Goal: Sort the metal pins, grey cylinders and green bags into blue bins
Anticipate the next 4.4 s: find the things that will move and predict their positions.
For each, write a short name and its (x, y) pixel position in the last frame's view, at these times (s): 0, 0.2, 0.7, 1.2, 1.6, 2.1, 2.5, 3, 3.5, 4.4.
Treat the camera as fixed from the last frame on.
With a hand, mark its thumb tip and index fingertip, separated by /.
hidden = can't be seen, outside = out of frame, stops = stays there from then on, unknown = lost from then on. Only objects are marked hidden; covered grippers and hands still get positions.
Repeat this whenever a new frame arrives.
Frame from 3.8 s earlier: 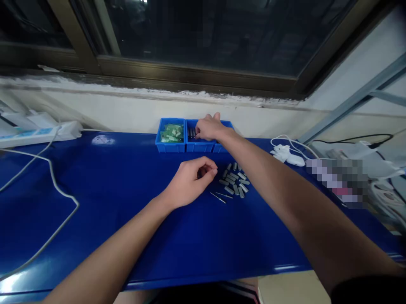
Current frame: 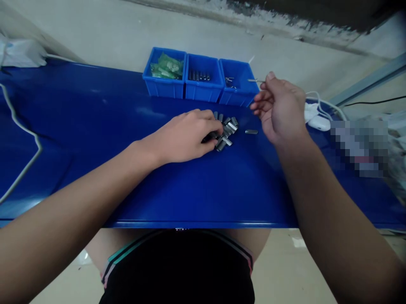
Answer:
thin metal pin: (255, 81) (254, 87) (247, 85) (247, 85) hidden hidden hidden hidden hidden hidden
thin metal pin: (223, 150) (223, 150) (223, 150) (198, 142) (197, 140) (212, 111) (219, 94) (218, 102) (256, 80) hidden
left hand: (215, 140)/(220, 138) (213, 139)/(218, 139) (188, 136)/(201, 133) (191, 140)/(200, 137) (185, 140)/(194, 136) (207, 121)/(214, 109) (217, 100)/(211, 99) (224, 107)/(218, 108) (201, 134)/(205, 129) (229, 151)/(229, 122)
right hand: (263, 69)/(265, 88) (263, 78)/(266, 93) (255, 72)/(254, 93) (255, 71)/(250, 91) (253, 80)/(250, 90) (226, 109)/(224, 103) (228, 91)/(221, 104) (221, 100)/(220, 111) (269, 64)/(263, 90) (252, 133)/(242, 129)

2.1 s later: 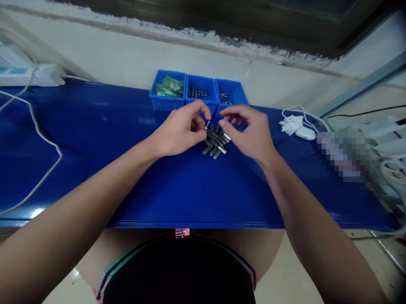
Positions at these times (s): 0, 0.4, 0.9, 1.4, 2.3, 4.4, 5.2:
thin metal pin: (207, 126) (212, 113) (211, 120) (245, 99) hidden hidden hidden
left hand: (204, 133)/(210, 123) (211, 116)/(207, 115) (217, 122)/(212, 122) (198, 143)/(203, 139) (223, 158)/(224, 133) (216, 137)/(218, 127) (210, 146)/(215, 142)
right hand: (220, 122)/(218, 118) (219, 110)/(215, 118) (214, 117)/(214, 124) (255, 86)/(252, 106) (245, 142)/(236, 138) (179, 213)/(175, 207) (198, 276)/(182, 275)

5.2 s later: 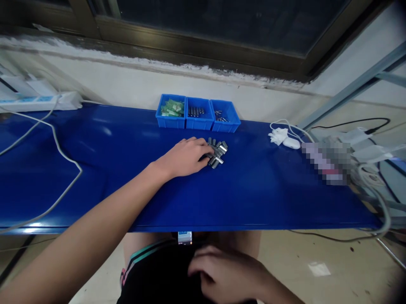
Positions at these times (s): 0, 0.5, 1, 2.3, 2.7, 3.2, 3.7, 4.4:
grey metal cylinder: hidden hidden hidden (203, 133) (202, 132) (214, 111) hidden hidden
left hand: (209, 157)/(214, 154) (196, 152)/(201, 149) (198, 139)/(199, 126) (203, 136)/(204, 123) (204, 135)/(205, 122) (196, 135)/(200, 133) (201, 149)/(203, 145) (200, 149)/(207, 147)
right hand: (204, 282)/(189, 282) (215, 130)/(209, 131) (202, 145)/(197, 135) (204, 140)/(200, 132) (203, 140)/(198, 132) (208, 117)/(209, 110) (203, 118)/(205, 113) (203, 114)/(206, 113)

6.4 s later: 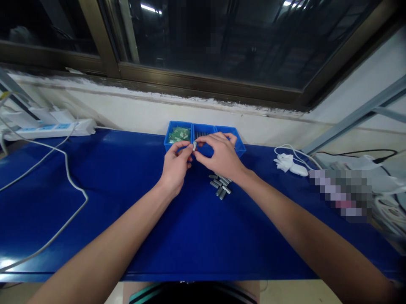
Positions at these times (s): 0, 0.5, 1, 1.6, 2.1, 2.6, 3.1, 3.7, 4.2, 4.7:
grey metal cylinder: hidden hidden hidden hidden hidden (208, 172) (204, 163) (208, 158) (211, 153) hidden
left hand: (192, 144)/(189, 144) (190, 142)/(198, 151) (206, 163)/(209, 166) (204, 173)/(212, 168) (207, 176)/(214, 173) (203, 172)/(209, 167) (204, 153)/(198, 150) (213, 157)/(206, 154) (212, 157)/(206, 150) (188, 160)/(184, 143)
right hand: (196, 150)/(194, 145) (211, 141)/(211, 138) (215, 139)/(212, 137) (214, 140)/(212, 136) (215, 141)/(212, 138) (234, 143)/(229, 142) (206, 168)/(202, 152) (206, 166)/(206, 157) (209, 163)/(205, 153) (203, 145)/(201, 145)

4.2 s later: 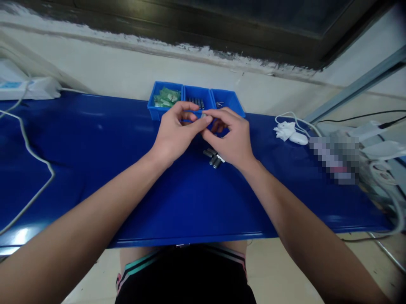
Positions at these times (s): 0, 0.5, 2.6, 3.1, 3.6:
left hand: (205, 120)/(197, 112) (177, 129)/(172, 109) (207, 138)/(210, 134) (212, 155)/(215, 149) (193, 145)/(202, 143)
right hand: (201, 128)/(197, 116) (196, 113)/(194, 113) outside unknown

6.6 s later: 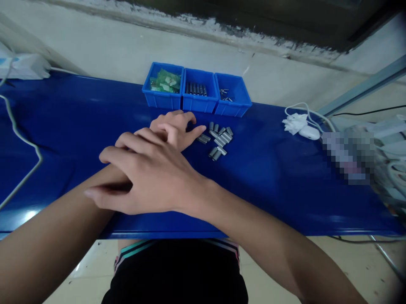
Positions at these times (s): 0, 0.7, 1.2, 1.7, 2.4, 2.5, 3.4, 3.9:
grey metal cylinder: (202, 140) (202, 140) (202, 140) (200, 138) (198, 134) (201, 120) (201, 109) (201, 101)
left hand: (204, 126)/(193, 125) (201, 129)/(194, 123) (184, 124)/(183, 118) (184, 126)/(185, 119) (185, 123)/(188, 116) (185, 119)/(191, 105) (201, 121)/(209, 106) (202, 117)/(204, 102)
right hand: (99, 183)/(106, 166) (124, 171)/(113, 170) (197, 146)/(199, 144) (202, 148)/(194, 149) (200, 136)/(196, 138) (201, 126)/(195, 125) (197, 109)/(197, 102) (192, 107)/(205, 116)

